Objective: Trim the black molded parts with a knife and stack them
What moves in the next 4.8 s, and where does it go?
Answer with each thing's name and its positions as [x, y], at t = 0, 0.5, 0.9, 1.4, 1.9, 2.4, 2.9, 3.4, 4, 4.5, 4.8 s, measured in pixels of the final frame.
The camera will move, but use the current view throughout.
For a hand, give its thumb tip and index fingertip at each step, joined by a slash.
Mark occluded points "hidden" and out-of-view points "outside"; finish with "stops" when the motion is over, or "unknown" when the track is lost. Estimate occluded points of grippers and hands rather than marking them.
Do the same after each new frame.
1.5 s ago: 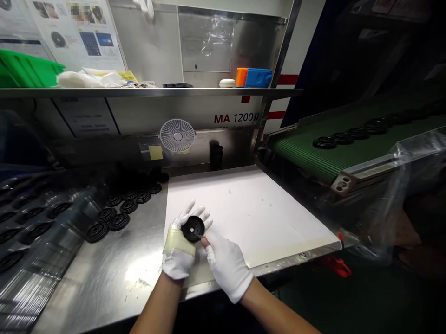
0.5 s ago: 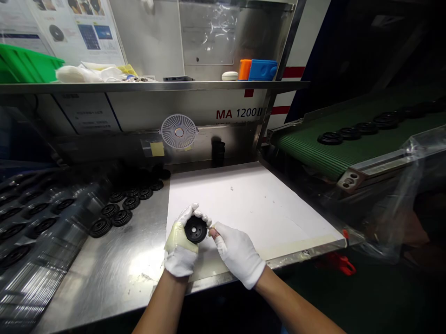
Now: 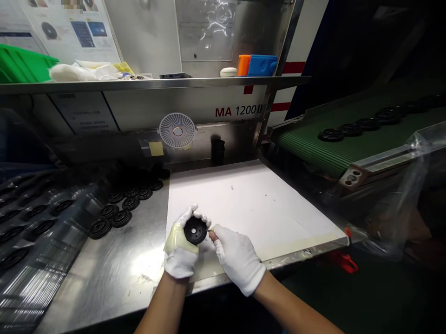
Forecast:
utility knife: [210, 231] [208, 234] [205, 238] [203, 242] [208, 238] [210, 238] [209, 239] [210, 238] [211, 240] [211, 241] [202, 258]
black molded disc: [196, 230] [193, 228] [195, 229] [195, 229] [196, 230] [199, 231] [196, 232] [196, 235] [194, 238] stops
left hand: [192, 211]/[195, 207] [189, 212]/[188, 209] [192, 215]/[195, 204] [191, 213]/[190, 205] [192, 211]/[192, 207] [197, 214]/[196, 211] [193, 214]/[194, 210] [193, 217]/[196, 209] [191, 219]/[191, 211] stops
right hand: [213, 232]/[215, 239] [210, 237]/[210, 244] [209, 239]/[207, 246] [206, 242]/[206, 250] [210, 242]/[209, 248] [212, 242]/[212, 249] [213, 243]/[212, 249] [214, 244]/[211, 249] [214, 243]/[214, 254] [216, 242]/[215, 253] [209, 258]/[211, 270]

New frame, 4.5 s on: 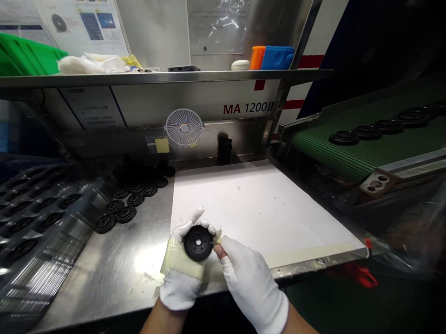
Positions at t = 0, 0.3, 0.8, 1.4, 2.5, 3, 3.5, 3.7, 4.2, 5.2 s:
utility knife: [217, 245] [207, 262] [244, 236] [286, 260] [350, 119] [327, 122] [223, 208] [224, 226] [214, 230] [206, 238]
black molded disc: [199, 242] [199, 241] [199, 242] [211, 250] hidden hidden [111, 233] stops
black molded disc: [344, 138] [344, 138] [344, 138] [344, 138] [340, 137] [318, 136] [230, 202] [195, 229] [199, 232] [196, 227]
right hand: [222, 246]/[221, 258] [214, 263]/[215, 276] [245, 243]/[235, 221] [288, 257]/[280, 243] [349, 125]/[350, 127] [323, 128]/[322, 130] [225, 214]/[221, 213] [228, 226]/[223, 235] [216, 234]/[212, 234] [210, 238]/[207, 246]

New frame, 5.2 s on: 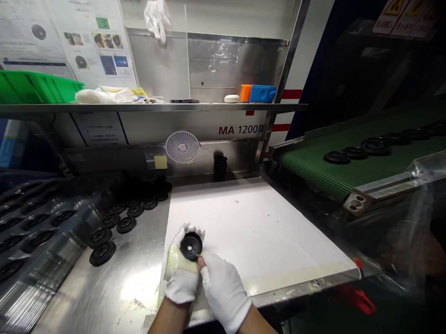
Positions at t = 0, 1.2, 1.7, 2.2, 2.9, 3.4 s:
utility knife: [200, 258] [197, 269] [199, 267] [199, 269] [209, 262] [209, 264]
black molded disc: [191, 246] [191, 250] [194, 249] [195, 249] [196, 254] [198, 255]
left hand: [187, 232]/[185, 224] [189, 237]/[189, 223] [191, 234]/[190, 223] [192, 234]/[191, 228] [193, 240]/[195, 227] [194, 241]/[196, 230]
right hand: [204, 258]/[201, 267] [202, 270]/[199, 276] [205, 269]/[201, 275] [206, 272]/[201, 279] [213, 268]/[209, 273] [214, 270]/[208, 271]

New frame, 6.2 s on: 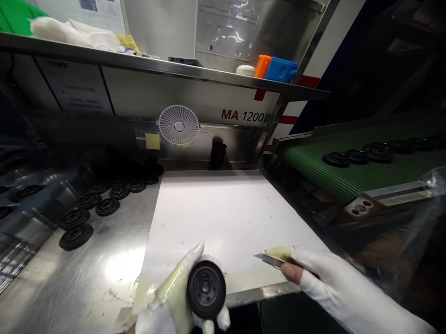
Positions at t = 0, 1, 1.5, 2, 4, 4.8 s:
utility knife: [277, 263] [249, 293] [248, 299] [248, 299] [307, 166] [215, 297]
black molded disc: [206, 289] [208, 305] [207, 307] [208, 302] [167, 283] [180, 300]
left hand: [182, 277]/[204, 244] [202, 261]/[228, 306] [206, 273]/[228, 298] [179, 295]/[207, 255] [159, 248]/[178, 260] [175, 262]/[183, 265]
right hand: [282, 270]/[278, 272] [259, 300]/[235, 291] [261, 305]/[243, 306] [263, 312]/[235, 297] [296, 169]/[307, 164] [222, 304]/[209, 294]

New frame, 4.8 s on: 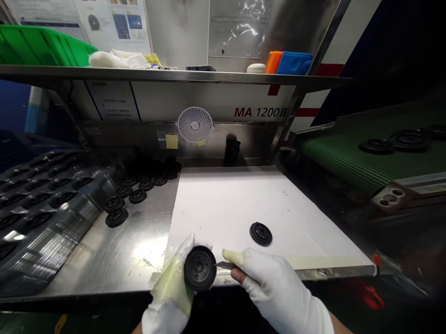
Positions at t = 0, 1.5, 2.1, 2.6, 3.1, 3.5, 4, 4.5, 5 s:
utility knife: [230, 266] outside [258, 225] [241, 228] [228, 256] outside [209, 286] [216, 239] [217, 242]
black molded disc: [200, 268] [201, 310] [137, 197] [150, 191] stops
black molded disc: [261, 234] [261, 234] [263, 225] [231, 243] [196, 256] outside [197, 262] [198, 244] [203, 241]
left hand: [195, 236]/[202, 242] [199, 266]/[213, 292] [155, 210]/[158, 204] [201, 216]/[212, 213] [192, 241]/[193, 221] [174, 282]/[187, 262] [190, 238]/[196, 228] [200, 230]/[198, 216] [204, 225]/[203, 215]
right hand: [237, 272]/[225, 265] outside [265, 231]/[261, 227] [234, 226]/[236, 236] [229, 255]/[230, 274] outside [211, 294]/[208, 298] [219, 241]/[220, 253] [219, 244]/[218, 254]

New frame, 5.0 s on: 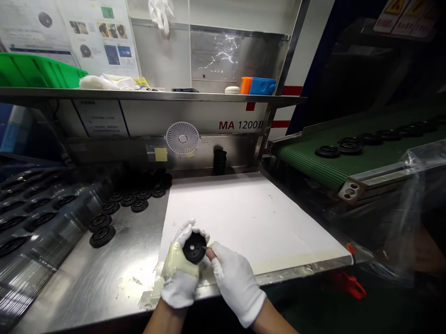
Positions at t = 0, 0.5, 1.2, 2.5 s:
utility knife: [208, 249] [207, 254] [208, 249] [200, 261]
right hand: [211, 250]/[211, 262] [212, 255]/[210, 265] [211, 253]/[210, 260] [206, 264]/[203, 270]

